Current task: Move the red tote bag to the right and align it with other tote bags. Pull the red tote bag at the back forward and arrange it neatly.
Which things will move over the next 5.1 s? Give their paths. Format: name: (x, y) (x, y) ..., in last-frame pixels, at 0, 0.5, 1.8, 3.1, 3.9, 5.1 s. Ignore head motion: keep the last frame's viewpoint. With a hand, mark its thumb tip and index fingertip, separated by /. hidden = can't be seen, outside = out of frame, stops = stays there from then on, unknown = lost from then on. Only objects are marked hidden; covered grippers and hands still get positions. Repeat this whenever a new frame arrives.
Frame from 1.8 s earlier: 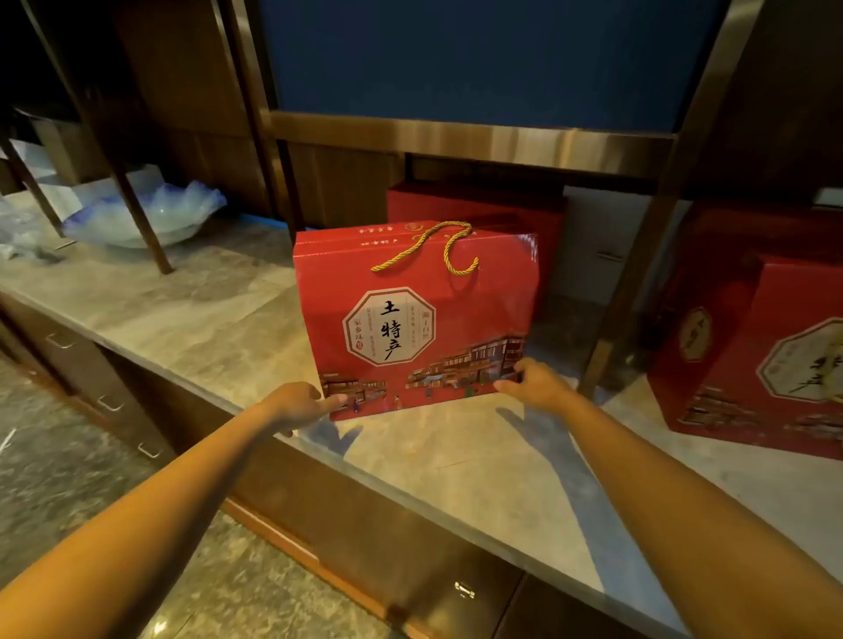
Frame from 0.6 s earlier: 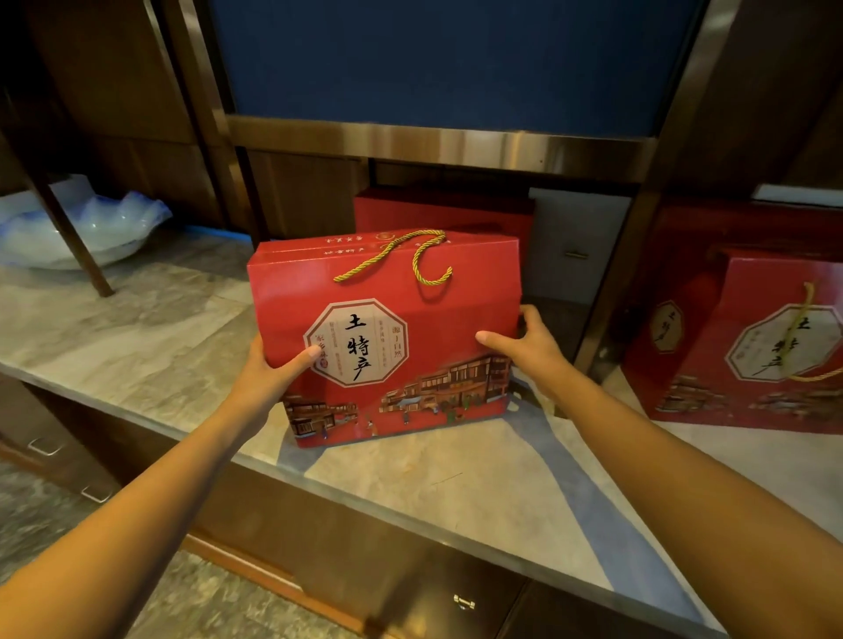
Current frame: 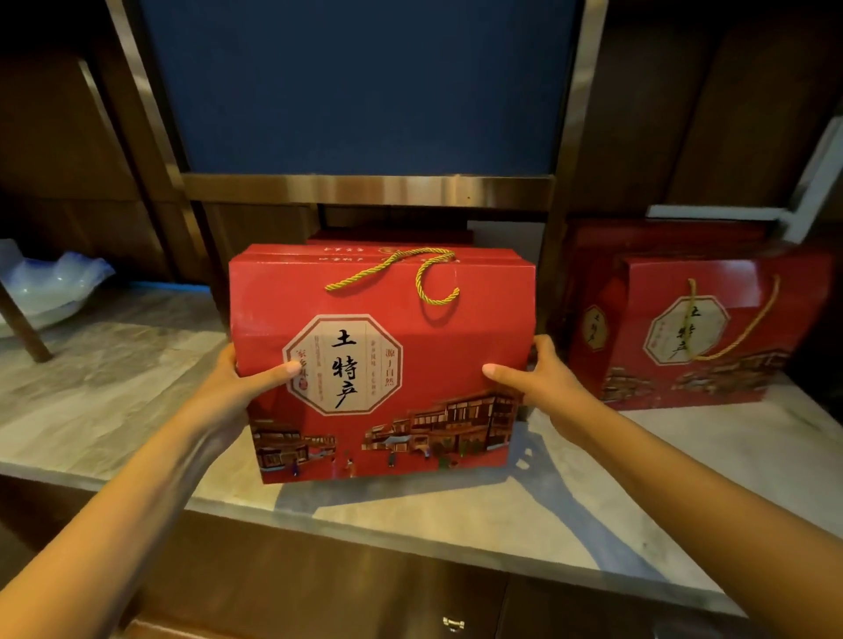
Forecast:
red gift tote with yellow rope handles: (383, 365) (517, 401) (765, 420) (777, 411) (796, 345) (796, 345)
red gift tote with yellow rope handles: (705, 329) (705, 329) (705, 329) (705, 329) (832, 256) (752, 270)
left hand: (303, 367)/(299, 336) (450, 390)/(425, 346) (705, 414)/(634, 373) (702, 377)/(628, 338) (701, 264)/(666, 246) (661, 264)/(624, 248)
right hand: (485, 361)/(515, 336) (655, 394)/(672, 362) outside outside outside (822, 267)/(829, 266)

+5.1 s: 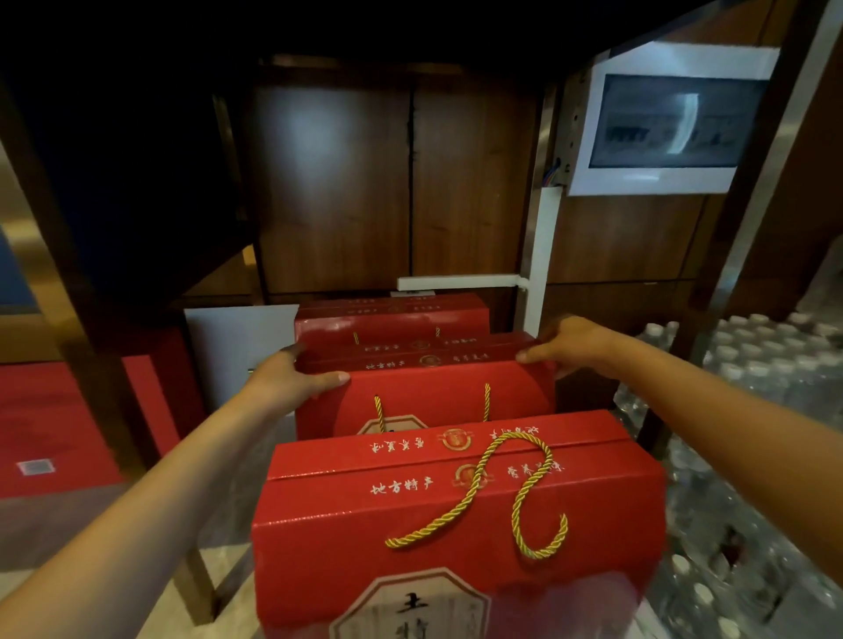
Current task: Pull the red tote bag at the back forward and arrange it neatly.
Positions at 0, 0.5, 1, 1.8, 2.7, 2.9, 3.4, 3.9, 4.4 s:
red gift tote with yellow rope handles: (391, 320) (391, 320) (391, 320) (397, 328) (409, 335) (410, 336) (409, 335) (409, 334) (292, 396)
left hand: (351, 375)/(326, 350) (340, 393)/(313, 363) (339, 392)/(314, 374) (319, 304)/(297, 314) (317, 334)/(310, 339) (317, 337)/(313, 339) (312, 338)/(310, 344) (314, 336)/(309, 352) (319, 355)/(306, 362)
right hand: (515, 361)/(527, 354) (536, 375)/(540, 363) (534, 374)/(540, 347) (468, 294)/(475, 311) (498, 319)/(504, 321) (501, 321)/(505, 324) (502, 322)/(511, 330) (503, 322)/(514, 334) (484, 337)/(490, 329)

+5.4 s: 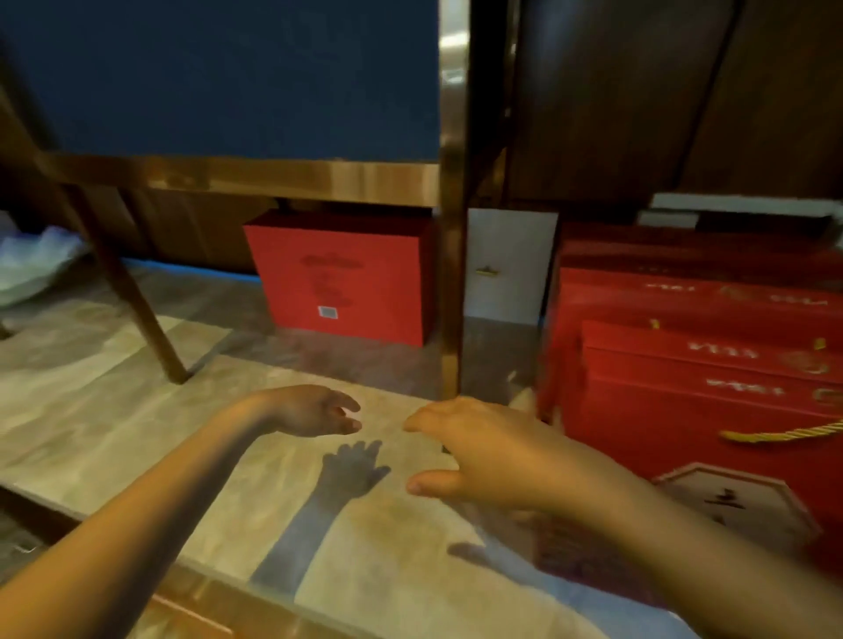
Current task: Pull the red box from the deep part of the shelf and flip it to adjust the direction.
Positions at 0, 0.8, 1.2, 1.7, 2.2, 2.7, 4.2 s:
red box with black stripe: (342, 279) (342, 279) (335, 275) (323, 286) (277, 336) (231, 405) (175, 423)
left hand: (364, 420)/(361, 408) (303, 339)/(281, 306) (293, 293)/(273, 277) (281, 297)/(263, 295) (218, 352)/(189, 345) (156, 426)/(114, 417) (236, 345)/(198, 333)
right hand: (401, 480)/(397, 417) (381, 343)/(425, 320) (392, 313)/(422, 300) (390, 327)/(412, 322) (362, 376)/(390, 365) (348, 438)/(376, 419) (268, 361)/(304, 303)

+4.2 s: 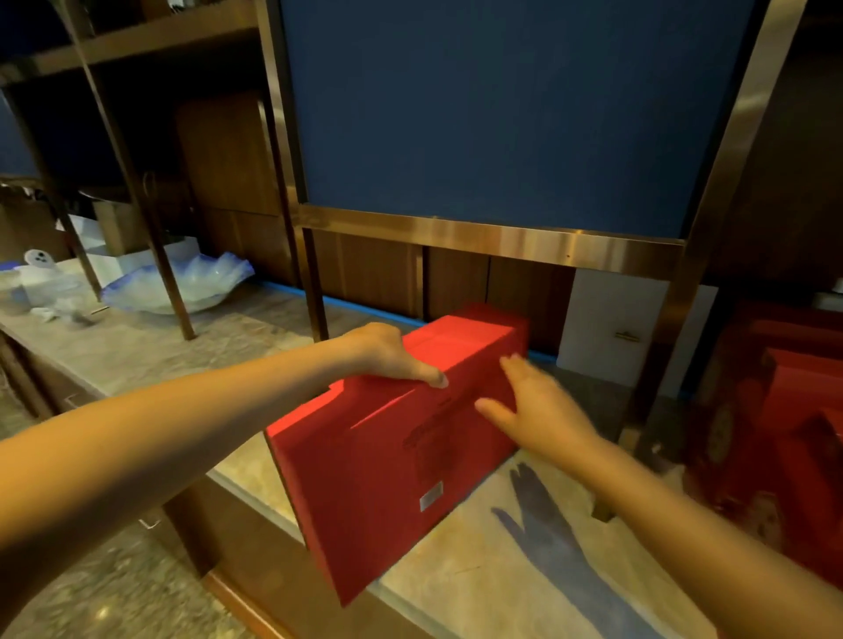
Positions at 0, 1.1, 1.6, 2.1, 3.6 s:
red box with black stripe: (408, 441) (440, 471) (438, 437) (443, 413) (453, 403)
left hand: (449, 380)/(403, 363) (416, 447)/(459, 374) unknown
right hand: (473, 399)/(498, 349) (463, 429)/(466, 431) (508, 432)/(514, 374) (519, 400)/(530, 336) (525, 388)/(539, 330)

